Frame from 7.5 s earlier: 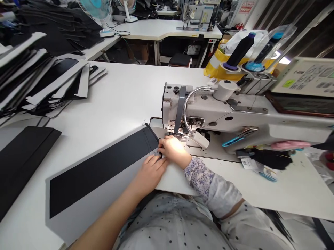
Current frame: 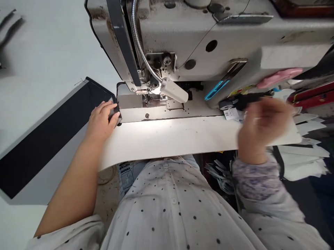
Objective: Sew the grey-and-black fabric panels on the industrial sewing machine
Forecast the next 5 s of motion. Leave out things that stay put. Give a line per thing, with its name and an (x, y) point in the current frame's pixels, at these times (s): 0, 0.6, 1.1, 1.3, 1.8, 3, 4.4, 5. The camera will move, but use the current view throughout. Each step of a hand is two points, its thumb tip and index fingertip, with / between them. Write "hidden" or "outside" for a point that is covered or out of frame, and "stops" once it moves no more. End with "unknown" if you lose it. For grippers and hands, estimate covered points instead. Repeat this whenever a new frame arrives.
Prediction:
grey-and-black fabric panel: (58, 147) (55, 150) (51, 152) (51, 151) (49, 152) (43, 158) stops
blue thread snips: (220, 86) (215, 102) (170, 116) (155, 107) (151, 105) (189, 114) (191, 94) (171, 65)
left hand: (117, 113)/(117, 106) (118, 115)/(118, 107) (117, 115)/(117, 106) (116, 115)/(117, 106) (117, 110)/(118, 102) (133, 106)/(139, 108) (129, 103)/(131, 103) (125, 100)/(126, 92)
right hand: (232, 106)/(240, 98) (198, 113)/(197, 110) (174, 123)/(168, 115) (168, 114)/(157, 103) (160, 111)/(152, 101) (182, 119)/(177, 108) (176, 93)/(182, 89) (155, 67)/(171, 66)

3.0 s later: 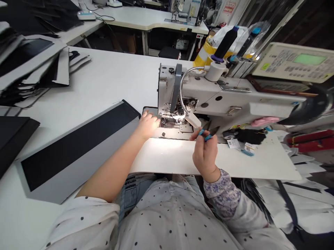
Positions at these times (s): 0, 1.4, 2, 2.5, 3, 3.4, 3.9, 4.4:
grey-and-black fabric panel: (83, 154) (83, 154) (83, 154) (83, 154) (80, 147) (87, 153) (89, 152) hidden
blue thread snips: (205, 135) (206, 121) (194, 103) (194, 107) (243, 116) (228, 117) stops
left hand: (156, 124)/(159, 126) (152, 122)/(153, 122) (148, 119)/(150, 113) unknown
right hand: (200, 138)/(196, 130) (197, 120)/(199, 118) (186, 103)/(195, 104) (186, 105)/(192, 105) (236, 123)/(249, 112) (218, 126)/(234, 115) (184, 144)/(179, 137) (174, 143)/(168, 139)

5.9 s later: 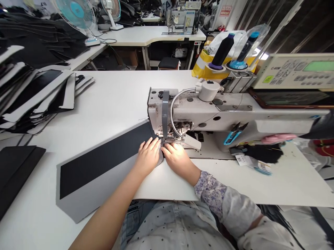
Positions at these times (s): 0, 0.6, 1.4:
left hand: (157, 150)/(161, 142) (147, 144)/(151, 141) (163, 154)/(165, 144)

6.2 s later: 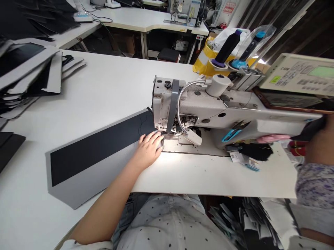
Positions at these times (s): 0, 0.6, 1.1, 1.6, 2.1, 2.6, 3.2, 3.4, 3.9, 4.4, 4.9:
grey-and-black fabric panel: (104, 157) (102, 158) (102, 159) (104, 157) (104, 155) (106, 153) (107, 146) (107, 145) (106, 145) (107, 147) (130, 198)
left hand: (160, 147)/(163, 137) (155, 145)/(161, 138) (156, 147)/(163, 143) (156, 146)/(162, 143) (154, 146)/(162, 141) (154, 144)/(162, 140) (153, 138)/(160, 137) (153, 136)/(160, 136) (154, 134)/(160, 133) (146, 138)/(150, 134) (156, 159)/(158, 154)

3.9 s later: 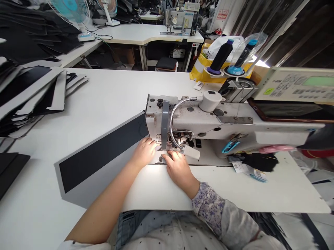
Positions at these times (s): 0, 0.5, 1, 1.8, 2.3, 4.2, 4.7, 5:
grey-and-black fabric panel: (106, 161) (107, 163) (131, 217) (130, 188) (133, 181) (134, 179) (132, 167) hidden
left hand: (154, 146)/(160, 144) (146, 151)/(150, 146) (156, 173)/(159, 168) (153, 156)/(158, 153) (158, 153)/(161, 149) (157, 151)/(159, 149) (156, 143)/(154, 143) unknown
right hand: (170, 163)/(163, 156) (168, 160)/(163, 156) (162, 176)/(159, 167) (189, 145)/(189, 144) (185, 151)/(182, 148) unknown

